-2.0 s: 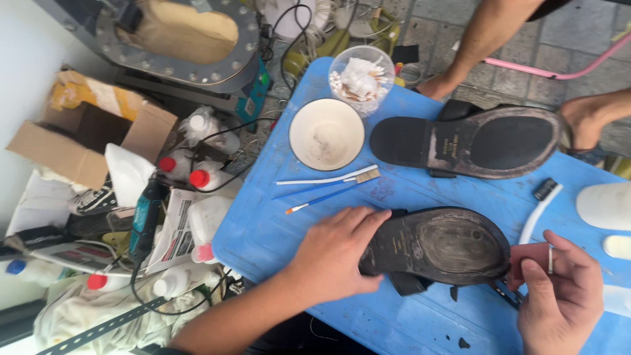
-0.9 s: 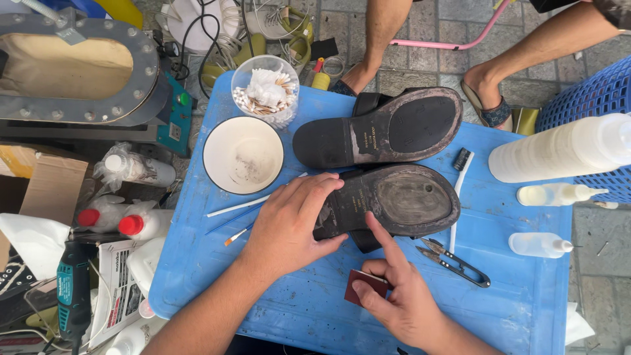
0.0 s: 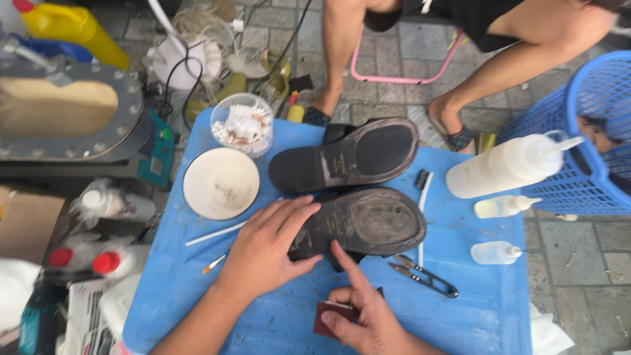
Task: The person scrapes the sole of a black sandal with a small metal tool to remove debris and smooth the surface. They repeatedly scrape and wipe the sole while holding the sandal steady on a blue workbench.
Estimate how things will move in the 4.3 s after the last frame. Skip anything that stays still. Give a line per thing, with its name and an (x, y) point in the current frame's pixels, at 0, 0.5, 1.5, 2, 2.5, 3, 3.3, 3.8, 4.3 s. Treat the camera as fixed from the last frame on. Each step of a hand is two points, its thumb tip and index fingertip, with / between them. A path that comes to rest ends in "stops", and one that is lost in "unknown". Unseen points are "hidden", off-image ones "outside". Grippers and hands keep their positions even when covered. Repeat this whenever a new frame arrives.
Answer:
black sandal with worn bare sole: (340, 225) (340, 224) (344, 224) (342, 222) (342, 222) (341, 222) (342, 230) (341, 240) (338, 240)
small reddish-brown sanding pad: (334, 319) (343, 311) (354, 314) (365, 306) (372, 290) (395, 223) (392, 211) (372, 219) (384, 218)
left hand: (318, 258)/(315, 205) (318, 261)/(318, 205) (317, 262)/(315, 208) (338, 213)/(325, 176) (321, 211)/(323, 197) (333, 264)/(325, 194) (334, 273)/(331, 199) (340, 284)/(335, 205) (338, 286)/(336, 205)
right hand: (326, 319)/(337, 245) (335, 306)/(333, 242) (347, 308)/(345, 236) (360, 300)/(356, 229) (369, 283)/(357, 256) (392, 236)/(400, 204) (386, 215)/(389, 205) (367, 225)/(376, 208) (370, 224)/(374, 216)

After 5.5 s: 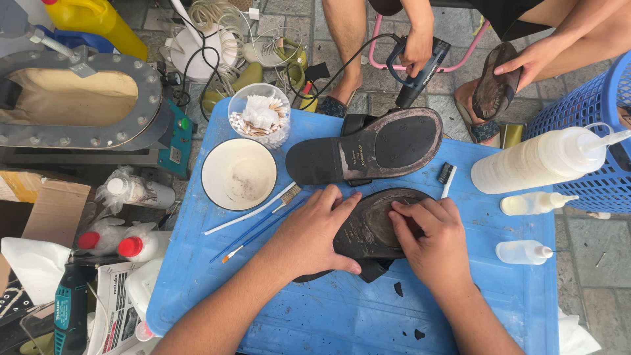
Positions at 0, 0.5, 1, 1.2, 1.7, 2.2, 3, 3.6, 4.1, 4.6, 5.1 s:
black sandal with oval sole pad: (363, 151) (363, 151) (379, 155) (386, 159) (387, 154) (386, 154) (386, 155) (378, 161) (384, 164) (377, 156) (367, 163)
small reddish-brown sanding pad: (406, 216) (406, 215) (410, 226) (403, 229) (406, 226) (404, 226) (402, 226) (438, 222) (437, 214) (437, 206) (427, 227)
left hand: (357, 278)/(357, 193) (336, 192)/(331, 129) (350, 206)/(341, 144) (359, 213)/(340, 153) (360, 214)/(340, 155) (360, 214)/(339, 155) (362, 214)/(341, 156) (373, 212)/(339, 157) (376, 209)/(347, 160) (392, 222)/(383, 182) (379, 230)/(373, 207)
right hand: (393, 217)/(396, 208) (398, 216)/(406, 194) (416, 233)/(398, 195) (405, 233)/(399, 186) (404, 228)/(398, 188) (404, 229)/(394, 190) (403, 228)/(397, 188) (434, 213)/(429, 189) unknown

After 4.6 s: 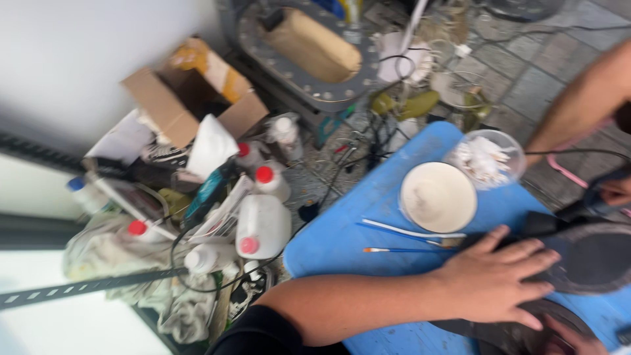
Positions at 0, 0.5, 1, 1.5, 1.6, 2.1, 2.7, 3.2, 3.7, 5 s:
small reddish-brown sanding pad: (560, 345) outside outside outside outside outside outside (547, 346) outside hidden
left hand: (534, 331)/(548, 289) (520, 329)/(526, 304) outside outside outside outside/(544, 304) outside/(522, 295) outside/(522, 299) outside/(521, 301) outside/(555, 286)
right hand: (561, 342)/(559, 319) outside/(566, 335) outside/(571, 352) outside outside outside outside outside/(559, 341) (538, 344)/(555, 331) (524, 351)/(541, 334)

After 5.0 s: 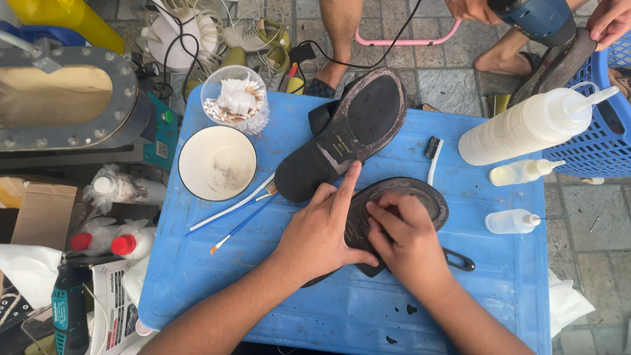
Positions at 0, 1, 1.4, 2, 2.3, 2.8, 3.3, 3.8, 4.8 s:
black sandal with worn bare sole: (360, 229) (357, 229) (357, 229) (360, 229) (360, 231) (361, 231) (361, 228) (370, 229) (372, 224)
small reddish-brown sanding pad: hidden (415, 197) hidden hidden hidden hidden hidden (435, 229) (428, 247)
left hand: (377, 272)/(351, 163) (372, 272)/(351, 170) (362, 271)/(355, 174) (364, 268)/(352, 171) (364, 267)/(353, 170) (362, 268)/(353, 167) (363, 268)/(360, 175) (351, 261)/(364, 193) (378, 271)/(374, 234)
right hand: (378, 222)/(377, 201) (403, 208)/(405, 188) (394, 211)/(387, 194) (393, 216)/(375, 201) (394, 217)/(373, 201) (393, 217)/(373, 202) (391, 216)/(375, 202) (439, 226)/(435, 230) (423, 264)/(431, 256)

